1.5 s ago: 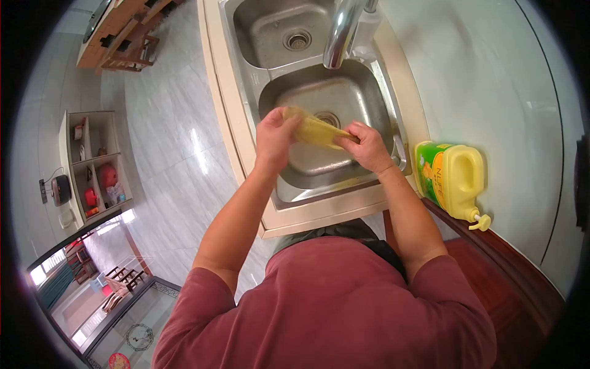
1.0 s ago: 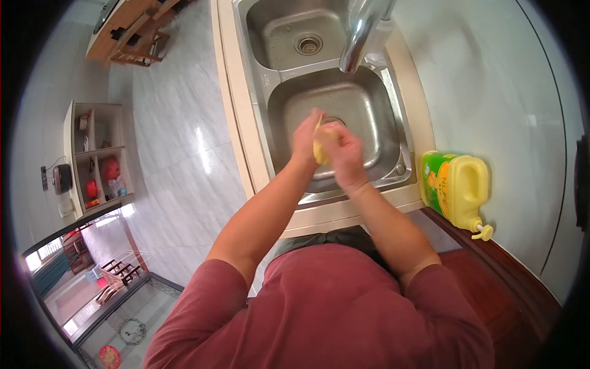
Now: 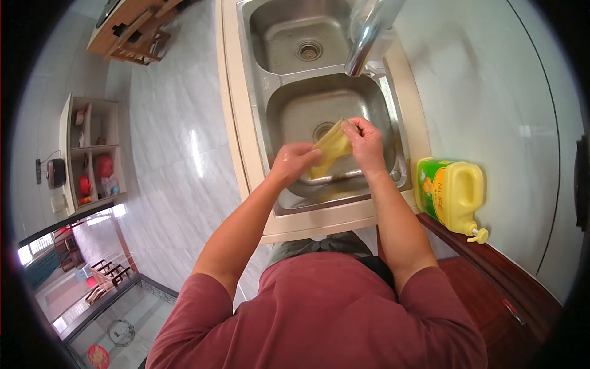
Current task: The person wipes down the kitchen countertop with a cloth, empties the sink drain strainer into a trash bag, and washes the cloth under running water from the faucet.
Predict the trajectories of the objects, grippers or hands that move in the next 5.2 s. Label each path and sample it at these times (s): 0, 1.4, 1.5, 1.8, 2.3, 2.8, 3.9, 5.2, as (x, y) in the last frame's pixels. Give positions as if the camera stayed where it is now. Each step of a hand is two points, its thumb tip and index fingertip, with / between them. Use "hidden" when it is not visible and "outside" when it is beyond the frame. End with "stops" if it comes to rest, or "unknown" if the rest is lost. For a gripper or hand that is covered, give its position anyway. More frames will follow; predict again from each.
left hand: (321, 153)/(320, 148) (328, 135)/(329, 135) (339, 135)/(341, 135) (336, 134)/(340, 132) (333, 132)/(331, 129) (325, 131)/(329, 132) (327, 133)/(327, 132) (332, 123)/(338, 123)
right hand: (344, 125)/(343, 126) (319, 136)/(329, 151) (330, 126)/(336, 142) (330, 129)/(333, 142) (331, 121)/(336, 139) (324, 130)/(327, 139) (330, 127)/(329, 139) (328, 116)/(332, 122)

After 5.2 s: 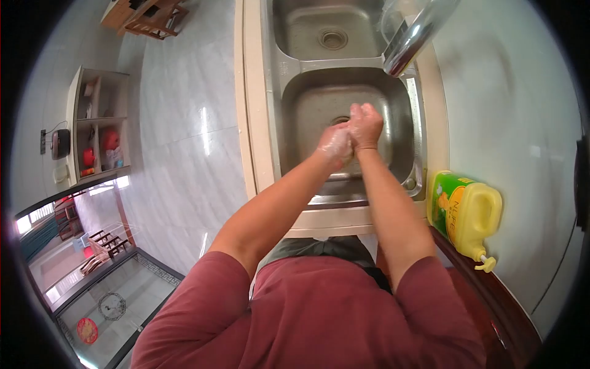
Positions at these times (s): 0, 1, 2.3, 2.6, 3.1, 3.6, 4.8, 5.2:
yellow cloth: hidden (334, 147) (338, 140) (366, 115) (354, 139) (360, 135) (342, 144) (350, 140)
left hand: (353, 120)/(359, 120) (338, 116)/(345, 119) (337, 116)/(347, 112) (359, 125)/(362, 132) (338, 126)/(341, 115) (339, 146)/(337, 139) (326, 121)/(334, 122) (344, 129)/(348, 127)
right hand: (349, 111)/(352, 118) (337, 127)/(334, 132) (334, 129)/(340, 123) (350, 108)/(357, 118) (362, 130)/(369, 132) (381, 141)/(380, 131) (354, 126)/(352, 127) (353, 111)/(356, 122)

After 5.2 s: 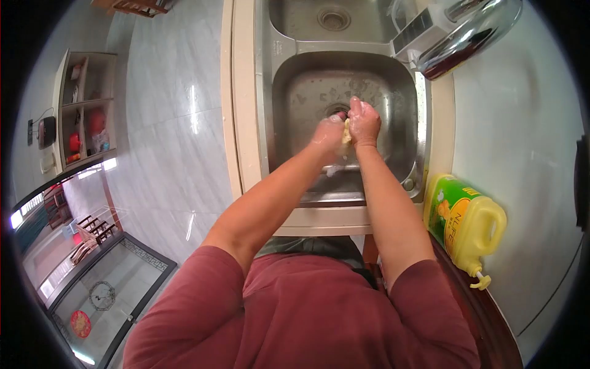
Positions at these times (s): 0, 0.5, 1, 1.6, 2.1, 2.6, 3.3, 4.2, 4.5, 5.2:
yellow cloth: (347, 132) (344, 146) (343, 131) (339, 109) (344, 112) hidden hidden (375, 109) (394, 82) (367, 96)
left hand: (341, 120)/(345, 117) (342, 122)/(345, 119) (326, 109)/(329, 100) (357, 146)/(345, 114) (325, 121)/(337, 132) (324, 113)/(346, 123) (345, 125)/(342, 117) (323, 124)/(328, 129) (322, 123)/(327, 130) (313, 122)/(319, 128)
right hand: (353, 100)/(354, 112) (342, 108)/(346, 115) (368, 119)/(361, 122) (342, 107)/(339, 102) (342, 105)/(339, 106) (335, 116)/(332, 121) (349, 122)/(327, 122) (390, 84)/(374, 102) (416, 54)/(392, 68) (369, 70)/(369, 83)

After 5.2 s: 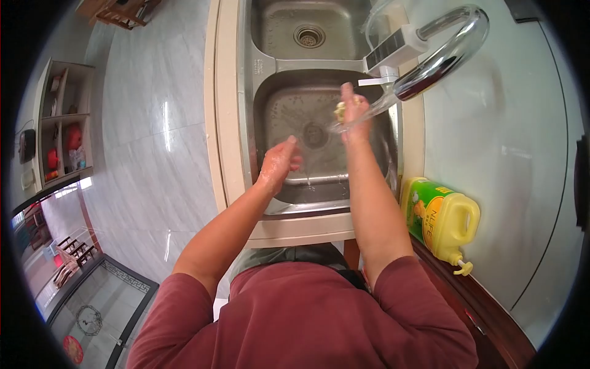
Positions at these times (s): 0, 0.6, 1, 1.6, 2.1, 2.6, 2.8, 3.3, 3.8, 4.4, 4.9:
yellow cloth: (342, 111) hidden hidden hidden hidden (299, 130) (301, 132) (307, 137) (298, 145) (322, 147) (341, 144)
left hand: (292, 137)/(297, 143) (296, 124)/(309, 129) (335, 122)/(332, 128) (312, 118)/(297, 107) (277, 135)/(289, 139) (307, 123)/(311, 123) (318, 123)/(318, 128) (309, 137)/(308, 130) (300, 145)/(296, 134) (331, 123)/(330, 127) (327, 125)/(332, 117)
right hand: (344, 87)/(344, 98) (299, 122)/(300, 129) (333, 134)/(325, 135) (302, 118)/(295, 120) (290, 122)/(291, 131) (328, 127)/(309, 127) (336, 138)/(324, 138) (316, 126)/(305, 130) (305, 126)/(296, 130) (331, 132)/(329, 125) (353, 146)/(358, 129)

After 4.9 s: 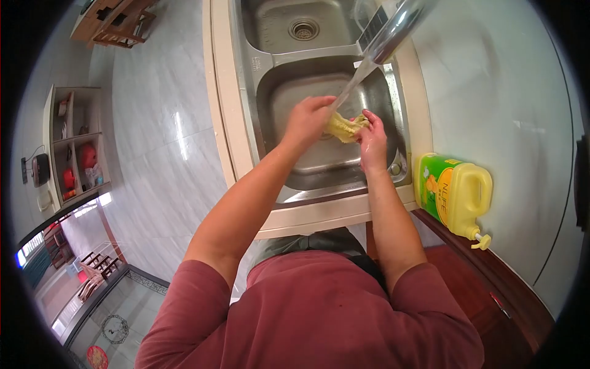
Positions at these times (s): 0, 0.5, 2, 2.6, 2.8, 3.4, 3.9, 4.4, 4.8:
yellow cloth: (345, 127) (336, 125) (315, 119) (346, 122) (348, 124) (314, 123) (306, 122) (318, 124) (329, 122)
left hand: (328, 109)/(332, 102) (332, 114)/(337, 106) (303, 95)/(303, 96) (324, 100)/(326, 105) (327, 102)/(326, 104) (300, 119)/(295, 114) (305, 123)/(303, 117) (325, 112)/(326, 112) (305, 109)/(311, 108)
right hand: (358, 128)/(360, 111) (341, 127)/(344, 119) (335, 128)/(341, 128) (372, 113)/(370, 112) (366, 115)/(367, 113) (332, 118)/(335, 114) (317, 116)/(316, 112) (327, 106)/(319, 109) (356, 106)/(346, 104)

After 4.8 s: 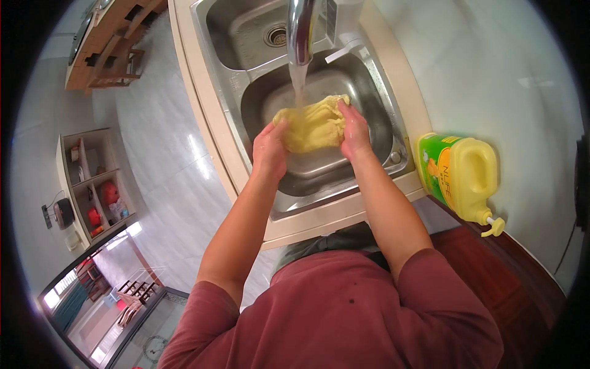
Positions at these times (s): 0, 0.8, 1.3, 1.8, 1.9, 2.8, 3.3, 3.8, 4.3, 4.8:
yellow cloth: (313, 125) (305, 133) (309, 132) (313, 131) (303, 137) (299, 136) (312, 134) (312, 135) (311, 140) (310, 145)
left hand: (284, 118)/(292, 115) (278, 123)/(269, 111) (308, 117)/(318, 118) (289, 113)/(293, 106) (304, 112)/(310, 105) (307, 113)/(316, 111) (286, 116)/(290, 109) (297, 122)/(303, 117) (305, 119)/(312, 117) (296, 118)/(303, 113)
right hand: (337, 102)/(328, 102) (322, 106)/(317, 108) (297, 121)/(302, 122) (325, 116)/(314, 115) (294, 135)/(292, 132) (284, 133)/(290, 137) (329, 115)/(318, 115) (317, 105)/(317, 108) (294, 117)/(302, 123) (311, 125)/(303, 127)

